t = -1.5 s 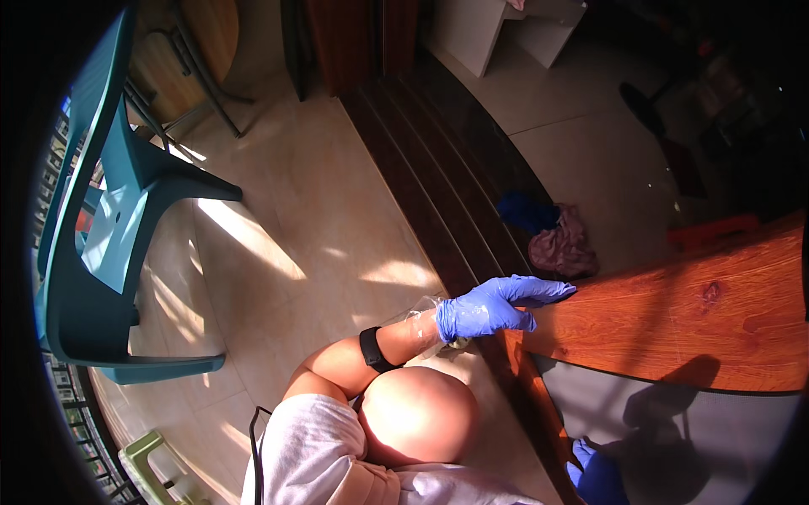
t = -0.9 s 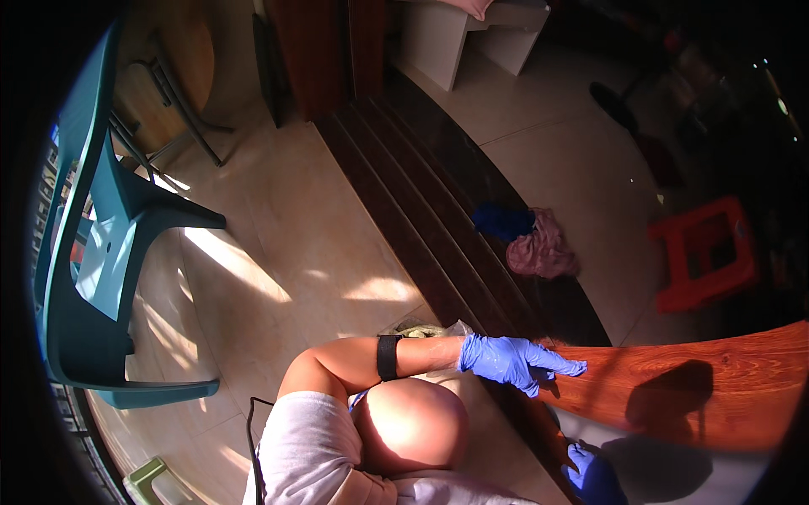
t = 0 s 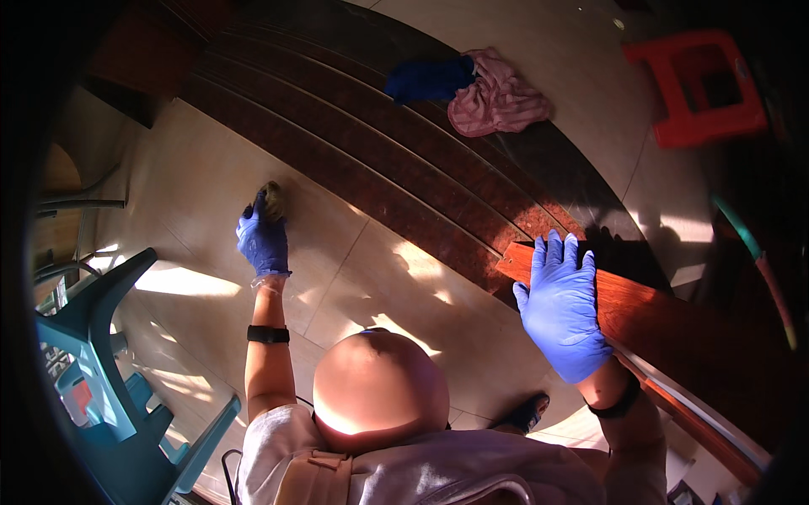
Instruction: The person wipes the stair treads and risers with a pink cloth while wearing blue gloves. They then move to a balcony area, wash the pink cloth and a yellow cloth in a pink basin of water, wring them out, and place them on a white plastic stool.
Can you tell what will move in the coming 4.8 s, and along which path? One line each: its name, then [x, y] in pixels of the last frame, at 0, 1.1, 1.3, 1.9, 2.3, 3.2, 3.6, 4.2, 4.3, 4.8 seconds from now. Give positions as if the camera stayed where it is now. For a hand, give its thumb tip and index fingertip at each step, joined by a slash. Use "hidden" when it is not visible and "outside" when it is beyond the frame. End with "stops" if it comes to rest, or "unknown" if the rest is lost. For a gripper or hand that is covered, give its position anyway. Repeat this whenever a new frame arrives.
pink cloth: [497, 98] [541, 165] [552, 244] [320, 81] [509, 268] [494, 266] [337, 120] [561, 300] [552, 295] [508, 194]
dark blue cloth: [427, 80] [427, 80] [496, 174] [264, 61] [398, 189] [280, 122] stops
yellow-green cloth: [269, 202] [241, 221] stops
wood-framed sliding glass door: [664, 338] [703, 342] stops
left hand: [280, 218]/[262, 193] [532, 182]/[527, 160] [541, 261]/[571, 236] [325, 81]/[306, 75] [501, 269]/[504, 255] [479, 272]/[487, 253] [326, 104]/[316, 101] [361, 166]/[367, 123] [351, 169]/[354, 129] [362, 180]/[351, 136]
right hand: [522, 280]/[546, 238] [593, 320]/[608, 298] [598, 323]/[610, 305] [580, 326]/[588, 314] [569, 334]/[575, 320] [570, 330]/[578, 313] [533, 327]/[546, 310] [537, 305]/[552, 306] [524, 284]/[543, 278] [503, 186]/[502, 179]

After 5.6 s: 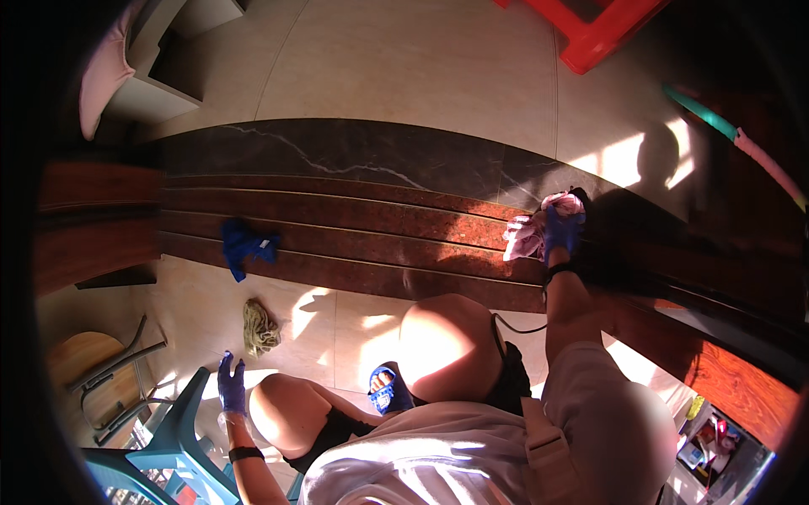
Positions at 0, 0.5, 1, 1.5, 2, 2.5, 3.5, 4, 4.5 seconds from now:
pink cloth: [541, 227] [427, 189] [539, 205] [294, 175] [463, 197] [258, 200] [230, 186] [319, 243] [208, 208]
dark blue cloth: [247, 245] [247, 245] [247, 245] [247, 245] [274, 232] [325, 277] [348, 280] stops
left hand: [240, 365]/[230, 352] [216, 369]/[207, 355] [241, 371]/[230, 363] [259, 318]/[247, 303] [293, 239]/[280, 209] [303, 300]/[317, 269] [239, 195]/[242, 183] [316, 254]/[309, 234] [217, 193]/[215, 182]
right hand: [547, 208]/[586, 216] [430, 177]/[426, 150] [533, 184]/[575, 181] [299, 182]/[281, 150] [461, 203]/[477, 171] [253, 192]/[258, 176] [444, 192]/[446, 175] [454, 194]/[452, 177] [442, 177]/[436, 160]

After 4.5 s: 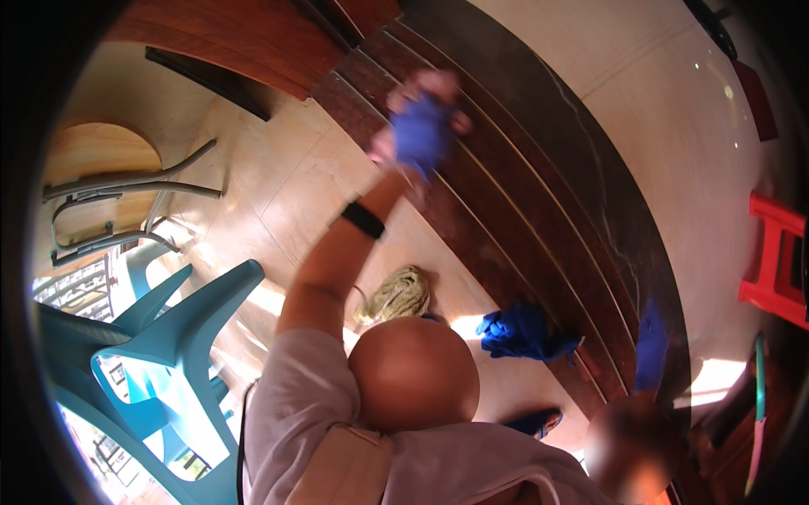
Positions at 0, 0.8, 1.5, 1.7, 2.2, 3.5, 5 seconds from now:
pink cloth: [423, 107] [476, 97] [397, 40] [391, 56] [389, 62] [314, 148] [382, 143]
left hand: [460, 107]/[464, 89] [482, 120]/[490, 96] [426, 33]/[423, 13] [413, 51]/[415, 48] [395, 55]/[397, 34] [305, 107]/[310, 103] [423, 120]/[428, 119]
right hand: [646, 316]/[651, 297] [656, 357]/[661, 344] [666, 339]/[670, 326] [660, 329]/[664, 316] [651, 358]/[656, 343] [655, 324]/[657, 305] [644, 327]/[646, 310]

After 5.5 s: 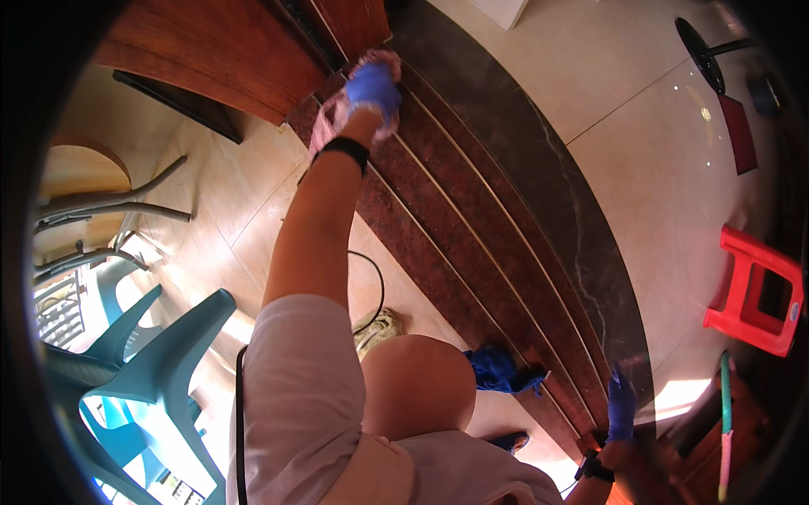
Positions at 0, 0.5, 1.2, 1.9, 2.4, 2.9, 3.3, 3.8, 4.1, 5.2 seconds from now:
pink cloth: [354, 107] [424, 215] [421, 208] [324, 159] [358, 162] [399, 185] [323, 74] [244, 68] [288, 57] [260, 99]
left hand: [389, 89]/[384, 73] [464, 209]/[476, 198] [481, 218]/[495, 197] [326, 128]/[320, 122] [391, 149]/[396, 136] [462, 196]/[462, 186] [320, 68]/[331, 41] [227, 40]/[233, 27] [261, 51]/[266, 34] [282, 75]/[284, 68]
right hand: [612, 379]/[617, 364] [629, 352]/[633, 333] [601, 369]/[605, 354] [620, 375]/[625, 359] [617, 369]/[621, 354] [600, 361]/[603, 345] [611, 361]/[612, 345] [617, 356]/[619, 341] [617, 340]/[620, 324] [620, 338]/[620, 325]

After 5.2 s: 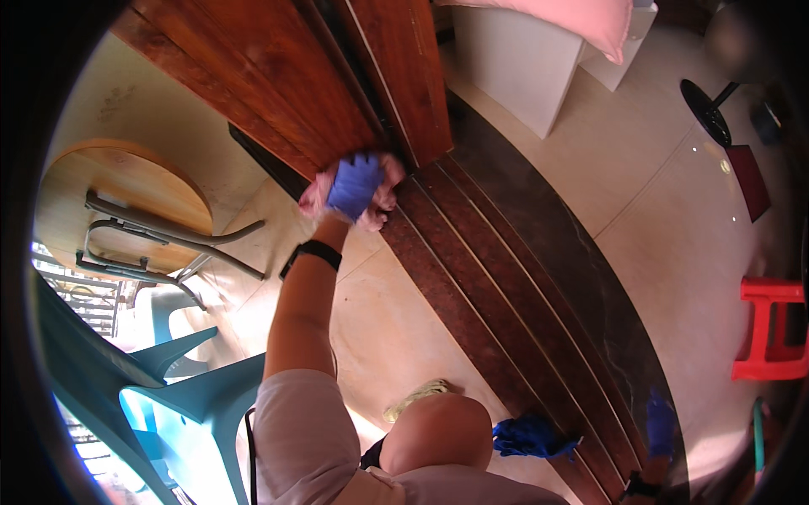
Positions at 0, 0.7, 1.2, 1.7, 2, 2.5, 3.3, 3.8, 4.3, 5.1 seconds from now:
pink cloth: [358, 192] [408, 182] [426, 200] [428, 246] [485, 313] [500, 336] [601, 437] [530, 376] [549, 416] [513, 346]
dark blue cloth: [531, 437] [531, 437] [531, 437] [531, 437] [531, 437] [531, 437] [542, 450] [476, 397] [482, 432] [471, 412]
yellow-green cloth: [420, 396] [420, 396] [420, 396] [420, 396] [420, 396] [420, 396] [420, 396] [420, 396] [440, 405] [438, 402]
left hand: [377, 175]/[378, 168] [422, 174]/[435, 154] [448, 185]/[451, 163] [441, 250]/[439, 236] [515, 355]/[527, 349] [513, 317]/[506, 284] [551, 439]/[572, 437] [460, 384]/[470, 363] [463, 421]/[481, 396] [440, 420]/[446, 387]
right hand: [652, 404]/[653, 394] [667, 428]/[672, 416] [676, 427]/[680, 414] [665, 433]/[668, 420] [648, 407]/[651, 392] [622, 437]/[628, 424] [637, 455]/[640, 447] [547, 390]/[577, 366] [586, 433]/[610, 427] [537, 320]/[558, 285]

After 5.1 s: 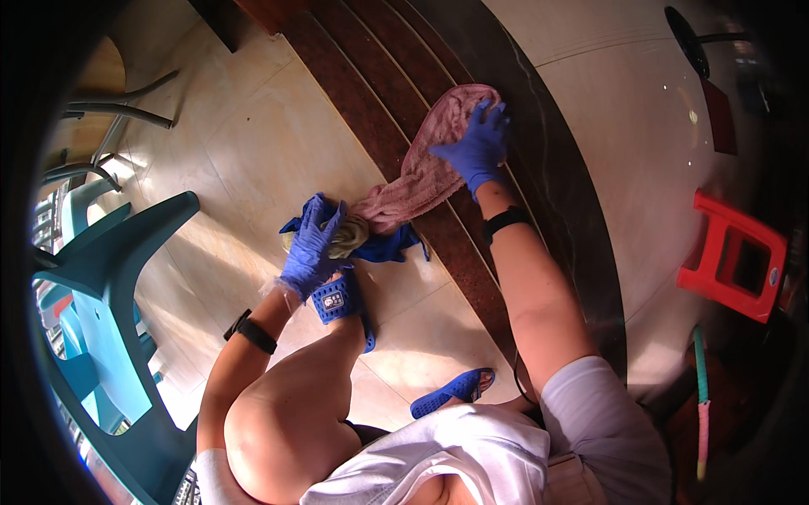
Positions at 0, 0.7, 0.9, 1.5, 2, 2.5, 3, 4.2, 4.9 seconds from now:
pink cloth: [427, 164] [419, 201] [342, 173] [362, 220] [400, 197] [556, 242] [511, 159] [399, 86] [382, 288]
dark blue cloth: [377, 242] [294, 211] [272, 217] [264, 243] [270, 251] [286, 238] [284, 233] [260, 255] [274, 282]
yellow-green cloth: [339, 231] [260, 236] [253, 240] [245, 264] [252, 271] [255, 265] [259, 249] [246, 295] [261, 313]
left hand: [342, 253]/[344, 204] [273, 227]/[258, 222] [260, 232]/[243, 225] [255, 259]/[235, 249] [261, 265]/[241, 255] [270, 259]/[250, 248] [273, 247]/[255, 233] [251, 289]/[236, 277] [271, 306]/[251, 299]
right hand: [456, 136]/[483, 98] [433, 198]/[453, 181] [351, 146]/[346, 119] [405, 203]/[401, 179] [423, 175]/[435, 134] [608, 263]/[619, 259] [522, 125]/[581, 131] [386, 63]/[382, 32] [403, 287]/[383, 260]

